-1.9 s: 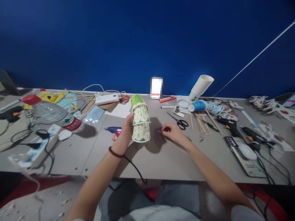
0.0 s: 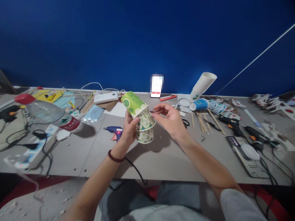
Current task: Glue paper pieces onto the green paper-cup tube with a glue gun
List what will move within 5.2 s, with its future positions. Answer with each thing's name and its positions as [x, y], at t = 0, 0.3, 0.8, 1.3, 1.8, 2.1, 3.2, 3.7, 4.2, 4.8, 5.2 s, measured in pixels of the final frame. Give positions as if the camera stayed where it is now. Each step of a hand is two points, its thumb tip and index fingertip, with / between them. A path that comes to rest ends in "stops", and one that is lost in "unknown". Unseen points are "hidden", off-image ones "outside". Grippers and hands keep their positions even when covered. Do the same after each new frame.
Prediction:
left hand: [139, 118]/[136, 107] [139, 118]/[136, 107] [140, 118]/[136, 106] [141, 119]/[136, 107] [140, 119]/[136, 107] [139, 118]/[136, 106] [142, 122]/[139, 107] [144, 122]/[136, 104] [145, 123]/[137, 105] [145, 123]/[137, 105] [143, 120]/[137, 107]
right hand: [152, 115]/[154, 111] [152, 115]/[153, 111] [152, 116]/[153, 111] [152, 116]/[153, 112] [152, 116]/[152, 112] [152, 116]/[154, 110] [156, 119]/[152, 120] [157, 119]/[154, 122] stops

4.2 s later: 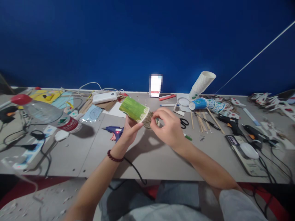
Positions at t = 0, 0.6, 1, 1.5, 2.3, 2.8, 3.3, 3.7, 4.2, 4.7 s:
green paper-cup tube: [140, 114] [140, 114] [140, 116] [140, 120] [140, 120] [140, 121] [139, 121] stops
left hand: [144, 123]/[135, 105] [144, 123]/[135, 105] [141, 120]/[136, 107] [140, 120]/[136, 110] [141, 120]/[136, 112] [141, 119]/[136, 112] [141, 120]/[137, 113] [141, 120]/[136, 111] [133, 114]/[130, 108] [136, 115]/[134, 108]
right hand: [156, 119]/[153, 122] [156, 118]/[153, 121] [155, 120]/[153, 121] [153, 121]/[153, 122] [153, 120]/[153, 123] [152, 120]/[153, 123] [152, 121]/[153, 123] [152, 121]/[152, 123] [147, 123]/[149, 111] [144, 128]/[147, 109]

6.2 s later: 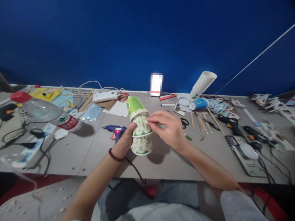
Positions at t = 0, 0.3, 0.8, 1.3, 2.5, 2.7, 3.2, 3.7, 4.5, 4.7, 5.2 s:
green paper-cup tube: [141, 124] [140, 124] [140, 124] [137, 118] [150, 111] stops
white and green paper scrap: [179, 111] [179, 111] [179, 111] [179, 111] [179, 111] [179, 111] [179, 111] [179, 109] [159, 123] [160, 124] [162, 121]
left hand: [135, 121]/[145, 116] [135, 121]/[144, 117] [136, 121]/[145, 115] [130, 112]/[140, 109] [133, 110]/[137, 129] [133, 110]/[138, 129] [139, 113]/[139, 129] [144, 117]/[142, 127] [154, 130]/[154, 116] [156, 132]/[156, 117] [156, 131]/[155, 120]
right hand: [150, 123]/[145, 122] [150, 122]/[144, 122] [150, 122]/[145, 121] [146, 123]/[150, 110] [154, 111]/[155, 112] [153, 112]/[155, 112] [182, 109]/[181, 108] [179, 114]/[180, 111] [166, 122]/[161, 120] [167, 124]/[162, 121] [161, 129]/[161, 127]

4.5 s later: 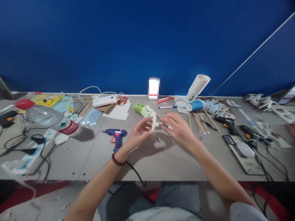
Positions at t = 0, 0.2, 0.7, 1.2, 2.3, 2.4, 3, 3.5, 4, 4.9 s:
white and green paper scrap: [155, 124] [156, 125] [156, 123] [156, 121] [154, 122] [154, 122] [158, 129] [155, 133] [153, 130] [152, 129]
left hand: [153, 132]/[152, 118] [154, 134]/[154, 119] [154, 133]/[153, 122] [153, 133]/[147, 120] [155, 133]/[146, 123] [154, 133]/[147, 124] [156, 137]/[157, 126] [159, 133]/[156, 137] [155, 129]/[152, 133] [153, 128]/[150, 133]
right hand: [164, 124]/[159, 122] [164, 126]/[160, 123] [159, 131]/[159, 129] [158, 133]/[158, 132] [160, 134]/[158, 134] [160, 135]/[158, 132] [164, 126]/[164, 130] [159, 132]/[160, 136] [178, 124]/[176, 124] [181, 122]/[181, 122]

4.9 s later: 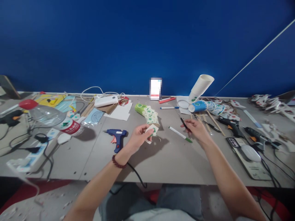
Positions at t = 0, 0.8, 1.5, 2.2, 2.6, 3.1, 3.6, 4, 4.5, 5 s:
black scissors: [186, 126] [172, 140] [172, 140] stops
right hand: [182, 123]/[183, 123] [169, 144]/[170, 141] [168, 143]/[170, 141] [168, 143]/[169, 141] [168, 144]/[170, 141] [168, 144]/[169, 141] [167, 144]/[169, 141] [168, 143]/[169, 141] stops

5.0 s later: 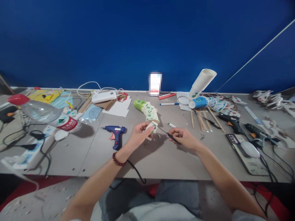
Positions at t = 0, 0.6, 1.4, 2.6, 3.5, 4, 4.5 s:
white and green paper scrap: [152, 128] [150, 130] [146, 131] [157, 125] [176, 114] [179, 108] [177, 110]
black scissors: [170, 136] [169, 136] [182, 120] [181, 120] [183, 122] stops
left hand: [155, 127]/[153, 130] [155, 127]/[158, 124] [145, 122]/[148, 124] [150, 123]/[147, 123] [155, 128]/[153, 128] [148, 132]/[151, 132] [151, 134]/[150, 139]
right hand: [167, 138]/[169, 138] [167, 140]/[169, 139] [181, 121]/[184, 123] [184, 123]/[185, 122] [176, 122]/[180, 113] [175, 111]/[180, 109] [176, 115]/[179, 107]

